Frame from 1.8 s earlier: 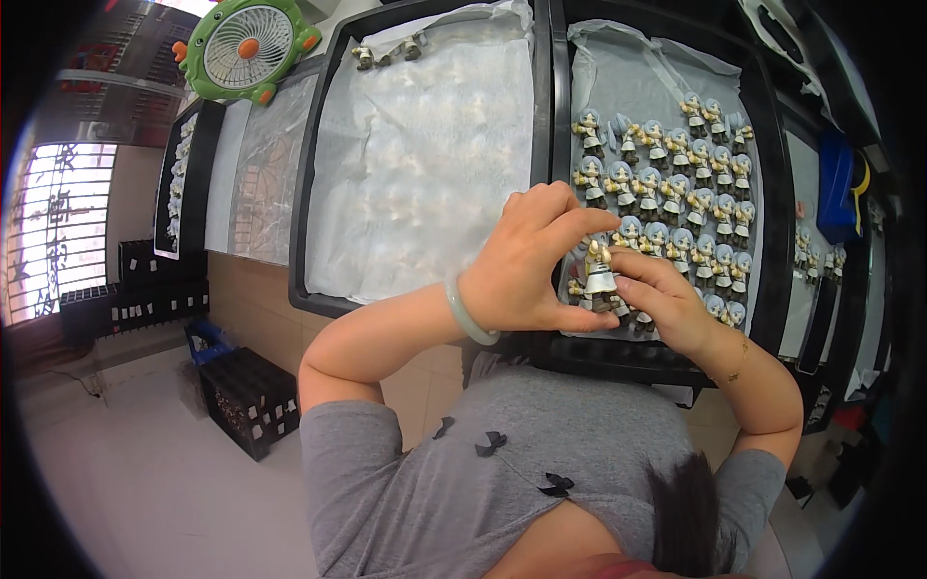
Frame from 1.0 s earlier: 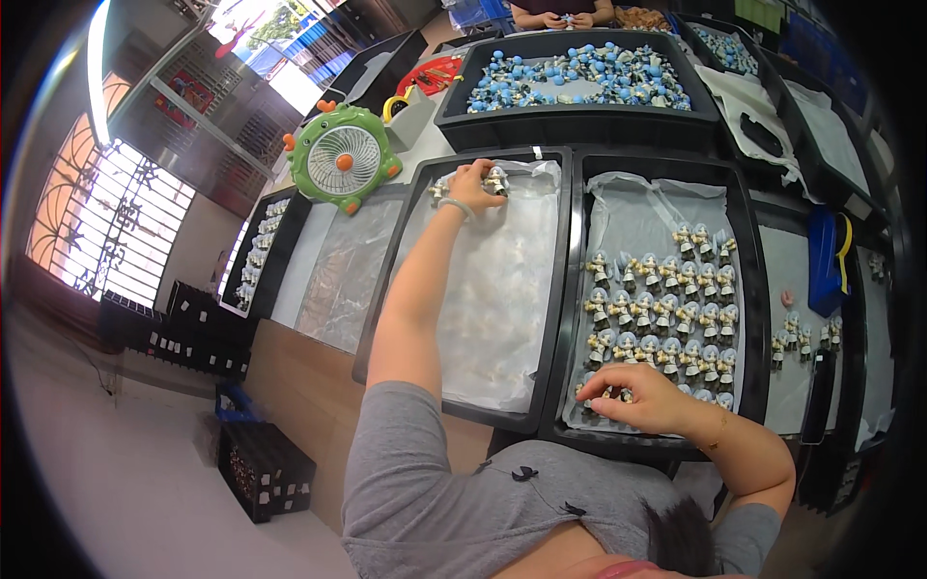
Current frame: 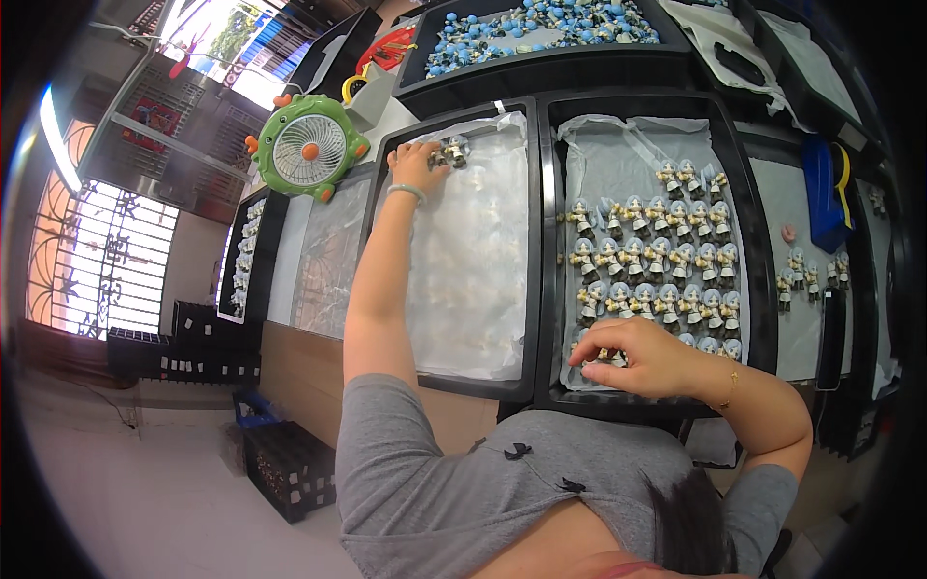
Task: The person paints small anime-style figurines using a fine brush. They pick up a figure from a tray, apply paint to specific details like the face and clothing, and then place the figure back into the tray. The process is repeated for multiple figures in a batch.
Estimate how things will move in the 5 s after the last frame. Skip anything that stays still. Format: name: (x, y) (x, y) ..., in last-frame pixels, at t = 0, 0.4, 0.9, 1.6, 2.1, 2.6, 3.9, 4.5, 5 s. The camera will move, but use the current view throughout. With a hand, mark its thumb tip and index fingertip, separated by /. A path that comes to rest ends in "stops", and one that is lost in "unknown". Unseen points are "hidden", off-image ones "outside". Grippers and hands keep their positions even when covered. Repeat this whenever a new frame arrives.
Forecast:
blue-haired figurine in white dress: (669, 178) (669, 178) (642, 153) (569, 293) (578, 331) (581, 337) (550, 315) (568, 313) (566, 323)
black utility knife: hidden hidden hidden hidden hidden hidden hidden (755, 273) (845, 290)
left hand: (441, 171)/(438, 147) (579, 146)/(582, 127) (636, 149)/(635, 134) (560, 348)/(583, 244) (579, 362)/(590, 293) (590, 381)/(585, 305) (507, 296)/(550, 312) (520, 297)/(556, 301) (545, 327)/(568, 314)
right hand: (589, 375)/(579, 364) (583, 379)/(577, 370) (584, 368)/(579, 359) (618, 321)/(605, 305) (600, 328)/(595, 329) (589, 351)/(581, 354) (823, 266)/(815, 253) (751, 299)/(758, 295) (847, 278)/(847, 272)

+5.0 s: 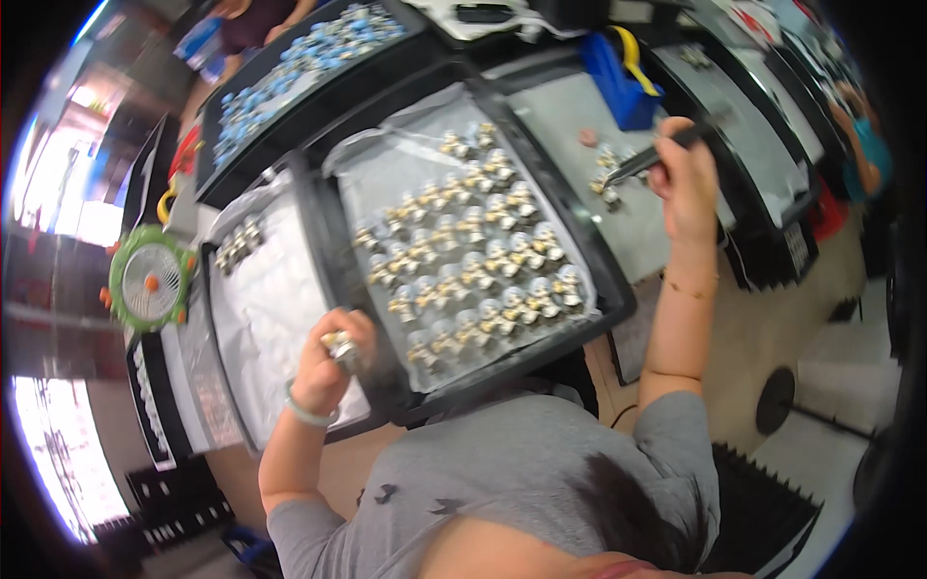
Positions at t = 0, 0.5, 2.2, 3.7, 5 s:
blue-haired figurine in white dress: (343, 350) (376, 341) (378, 357) (380, 352) (391, 366)
black utility knife: (659, 152) (413, 275) (416, 294) (431, 302) (446, 334)
left hand: (325, 363)/(362, 337) (384, 357)/(379, 326) (391, 382)/(377, 344) (390, 375)/(378, 336) (410, 379)/(378, 353)
right hand: (654, 140)/(651, 134) (404, 288)/(399, 258) (409, 314)/(406, 299) (417, 334)/(412, 294) (403, 371)/(406, 336)

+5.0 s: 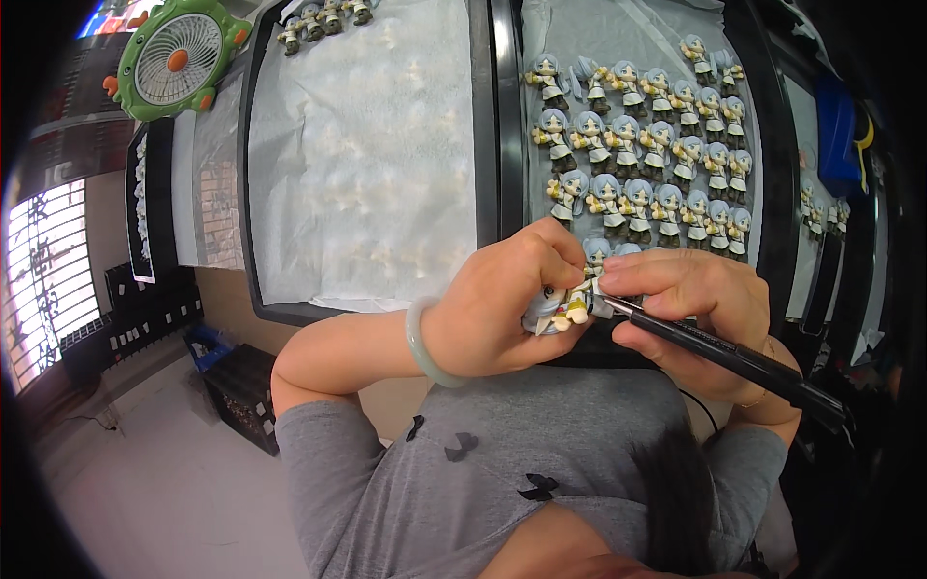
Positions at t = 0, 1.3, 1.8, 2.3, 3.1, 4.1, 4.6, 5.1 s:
blue-haired figurine in white dress: (572, 304) (562, 313) (522, 275) (585, 274) (579, 283) (581, 294) stops
black utility knife: (729, 358) (723, 365) (655, 261) (759, 297) (737, 321) (738, 282) (747, 307) (744, 305)
left hand: (580, 328)/(572, 284) (564, 328)/(564, 291) (557, 285)/(532, 248) (578, 301)/(582, 256) (576, 307)/(583, 268) (571, 316)/(583, 277) (575, 321)/(580, 275) (578, 325)/(583, 277)
right hand: (613, 341)/(660, 308) (607, 335)/(640, 313) (599, 301)/(622, 267) (654, 291)/(663, 274) (622, 302)/(641, 289) (636, 298)/(651, 289) (634, 305)/(649, 290) (639, 310)/(654, 291)

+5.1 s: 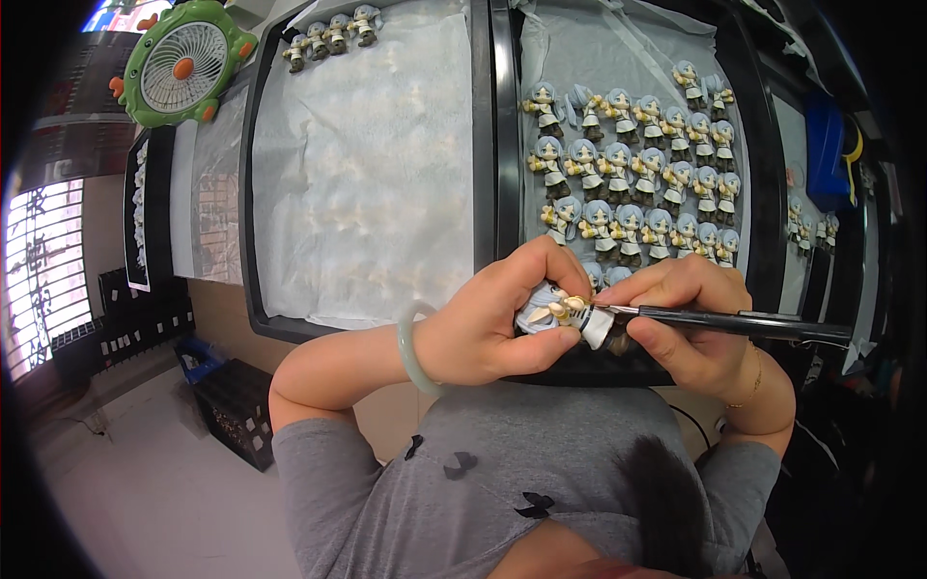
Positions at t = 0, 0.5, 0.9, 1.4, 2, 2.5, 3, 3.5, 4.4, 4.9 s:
blue-haired figurine in white dress: (572, 314) (573, 313) (574, 320) (575, 316) (518, 292) (539, 277) (561, 295) (567, 310) (542, 294) (514, 247)
black utility knife: (730, 323) (730, 332) (726, 290) (738, 325) (641, 300) (670, 249) (732, 300) (731, 275) hidden hidden
left hand: (572, 346)/(577, 300) (570, 342)/(576, 300) (571, 349)/(578, 307) (574, 343)/(580, 303) (537, 313)/(532, 279) (542, 288)/(531, 254) (560, 342)/(565, 263) (561, 375)/(590, 262) (547, 316)/(561, 268) (525, 264)/(519, 213)
right hand: (629, 331)/(643, 312) (619, 331)/(637, 316) (624, 324)/(636, 310) (630, 336)/(650, 319) (579, 320)/(591, 299) (604, 288)/(611, 269) (682, 274)/(675, 209) (735, 282)/(687, 172) (641, 318)/(627, 274) (611, 283)/(618, 262)

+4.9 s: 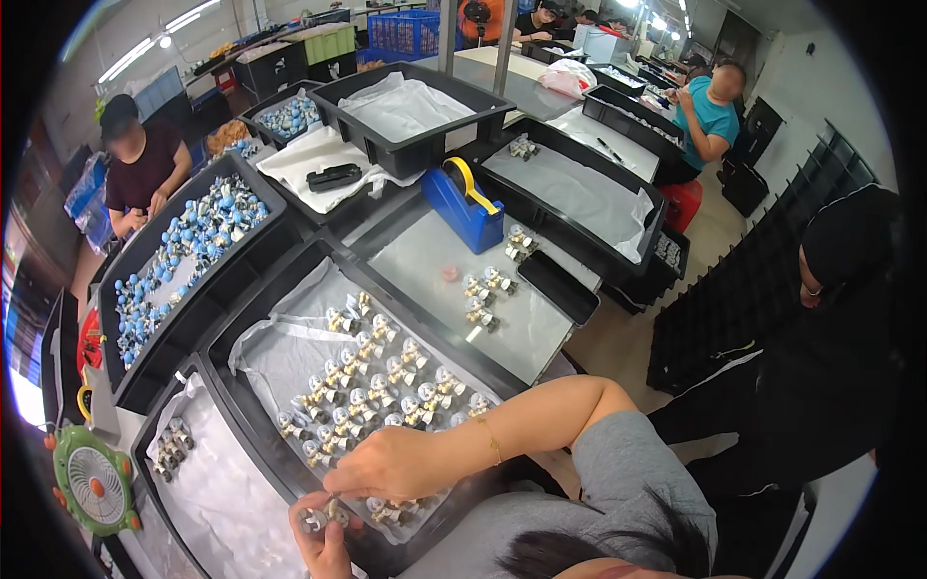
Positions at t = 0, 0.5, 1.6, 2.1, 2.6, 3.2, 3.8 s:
blue-haired figurine in white dress: (324, 517) (329, 509) (362, 523) (361, 525) (351, 527) (357, 515) (361, 520)
black utility knife: hidden hidden (374, 500) (433, 420) (428, 432) (415, 448) (400, 465)
left hand: (332, 520)/(314, 499) (336, 513)/(318, 493) (378, 527)/(347, 511) (374, 534)/(351, 520) (369, 529)/(342, 517) (370, 520)/(345, 513) (375, 524)/(349, 510)
right hand: (352, 500)/(346, 489) (357, 494)/(349, 484) (373, 504)/(389, 481) (379, 520)/(390, 491) (370, 524)/(388, 494) (375, 516)/(386, 490) (386, 509)/(392, 482)

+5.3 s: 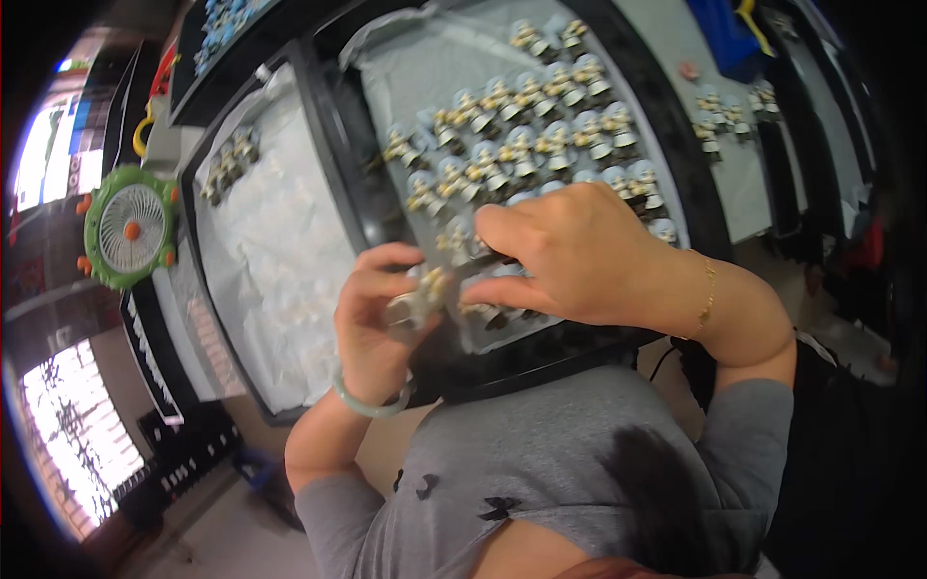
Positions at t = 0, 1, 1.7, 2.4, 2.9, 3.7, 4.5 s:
blue-haired figurine in white dress: (419, 298) (407, 293) (435, 300) (432, 301) (424, 304) (662, 155) (802, 203)
black utility knife: (482, 266) (673, 126) (626, 144) (531, 185) (493, 286) (814, 264) (806, 333)
red-handled paintbrush: hidden (654, 87) (611, 196) (517, 144) (439, 219) hidden (509, 221)
left hand: (442, 317)/(414, 287) (367, 294)/(403, 250) (482, 340)/(432, 267) (477, 332)/(409, 259) (372, 329)/(438, 263) (669, 236)/(676, 95) (774, 230)/(825, 182)
right hand: (493, 280)/(518, 240) (677, 133)/(679, 130) (523, 245)/(499, 241) (520, 198)/(528, 182) (470, 299)/(478, 268) (838, 215)/(826, 169) (830, 321)/(808, 229)

